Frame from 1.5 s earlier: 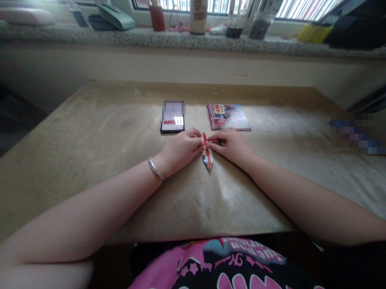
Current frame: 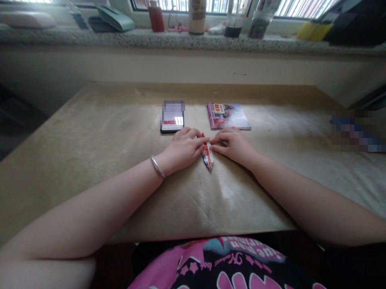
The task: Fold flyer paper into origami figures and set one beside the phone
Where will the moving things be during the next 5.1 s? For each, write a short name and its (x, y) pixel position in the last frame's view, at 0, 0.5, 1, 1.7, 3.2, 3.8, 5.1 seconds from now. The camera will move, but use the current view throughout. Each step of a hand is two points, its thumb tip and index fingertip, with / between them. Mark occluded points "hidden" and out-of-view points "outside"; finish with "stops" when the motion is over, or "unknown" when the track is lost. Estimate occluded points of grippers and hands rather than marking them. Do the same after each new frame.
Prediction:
colorful folded flyer paper: (207, 153) (206, 155) (208, 152) (211, 152) (207, 152) (208, 148) (208, 143)
left hand: (205, 146)/(209, 141) (204, 150)/(208, 143) (203, 150)/(205, 144) (206, 150)/(201, 153) (203, 151)/(202, 152) (203, 156)/(203, 152) (204, 147)/(203, 150)
right hand: (210, 148)/(210, 144) (210, 148)/(210, 146) (209, 148)/(210, 148) (211, 145)/(208, 147) (213, 154)/(212, 153) (214, 152)/(212, 155) (212, 147)/(214, 148)

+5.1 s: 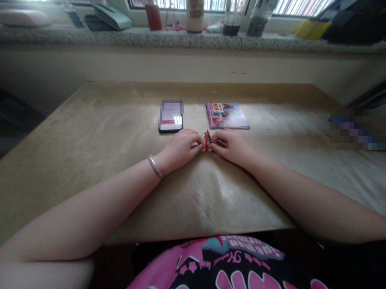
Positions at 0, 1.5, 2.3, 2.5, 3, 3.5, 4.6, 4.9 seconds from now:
right hand: (210, 146)/(213, 148) (209, 144)/(210, 146) (211, 146)/(211, 147) (212, 151)/(210, 152) (213, 154)/(212, 154) (214, 155)/(212, 156) (216, 148)/(209, 150) (212, 150)/(207, 149)

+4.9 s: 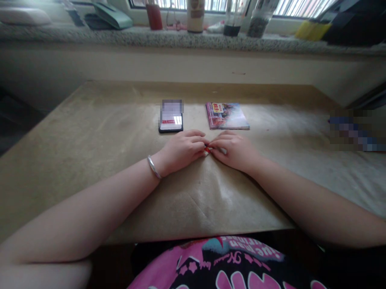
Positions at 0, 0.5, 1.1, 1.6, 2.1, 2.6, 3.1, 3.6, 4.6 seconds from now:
left hand: (207, 152)/(206, 152) (203, 151)/(203, 149) (202, 150)/(201, 151) (202, 148)/(201, 151) (201, 146)/(203, 147) (203, 148)/(203, 150) (202, 148)/(205, 146) (203, 148)/(203, 151) (207, 152)/(208, 150)
right hand: (212, 150)/(208, 149) (207, 157)/(210, 151) (211, 151)/(210, 150) (213, 148)/(211, 151) (212, 148)/(209, 143) (211, 149)/(208, 145) (211, 149)/(212, 149) (211, 148)/(214, 151) (211, 146)/(216, 148)

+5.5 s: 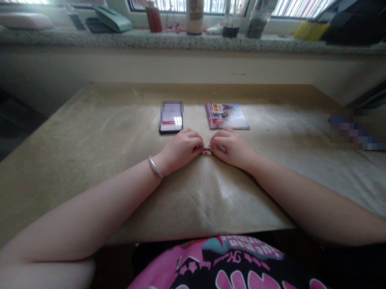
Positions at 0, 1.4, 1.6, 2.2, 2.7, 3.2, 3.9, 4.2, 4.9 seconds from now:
colorful folded flyer paper: (206, 149) (207, 149) (207, 148) (205, 143) (204, 139) (204, 145) (204, 146) (204, 138) (207, 138)
left hand: (203, 148)/(202, 150) (205, 151)/(201, 150) (204, 150)/(201, 149) (205, 144)/(200, 139) (205, 142)/(206, 142) (206, 140)/(204, 143) (207, 137)/(204, 140) (210, 147)/(208, 146) (207, 148)/(207, 146)

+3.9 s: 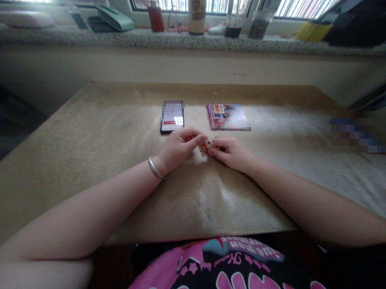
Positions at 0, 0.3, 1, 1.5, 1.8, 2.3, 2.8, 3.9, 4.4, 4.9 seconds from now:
colorful folded flyer paper: (205, 146) (206, 139) (208, 139) (206, 143) (205, 145) (206, 150) (205, 154) (205, 154) (205, 153) (206, 148)
left hand: (209, 138)/(205, 141) (212, 147)/(209, 146) (209, 148)/(208, 147) (210, 147)/(208, 150) (209, 147)/(207, 152) (210, 151)/(206, 157) (211, 155)/(204, 160) (212, 154)/(204, 159) (212, 152)/(206, 158) (214, 150)/(208, 153)
right hand: (208, 151)/(213, 157) (210, 146)/(212, 151) (210, 148)/(217, 152) (207, 153)/(213, 156) (208, 152)/(210, 154) (213, 147)/(211, 142) (213, 150)/(215, 148) (215, 152)/(217, 150) stops

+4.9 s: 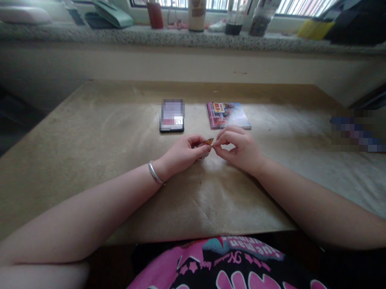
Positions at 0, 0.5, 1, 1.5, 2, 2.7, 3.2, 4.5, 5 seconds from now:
colorful folded flyer paper: (206, 148) (206, 146) (205, 144) (205, 142) (203, 140) (206, 143) stops
left hand: (214, 149)/(208, 152) (213, 146)/(208, 149) (214, 144)/(206, 149) (213, 144)/(208, 148) (212, 141)/(207, 147) (212, 140)/(207, 144) (212, 146)/(210, 140) (207, 143)/(208, 142) (206, 142)/(207, 140)
right hand: (215, 147)/(217, 150) (215, 145)/(215, 147) (213, 147)/(216, 150) (210, 147)/(214, 149) (209, 146)/(210, 148) (206, 151)/(208, 151) (210, 146)/(215, 150) (216, 136)/(213, 142) (213, 138)/(213, 140)

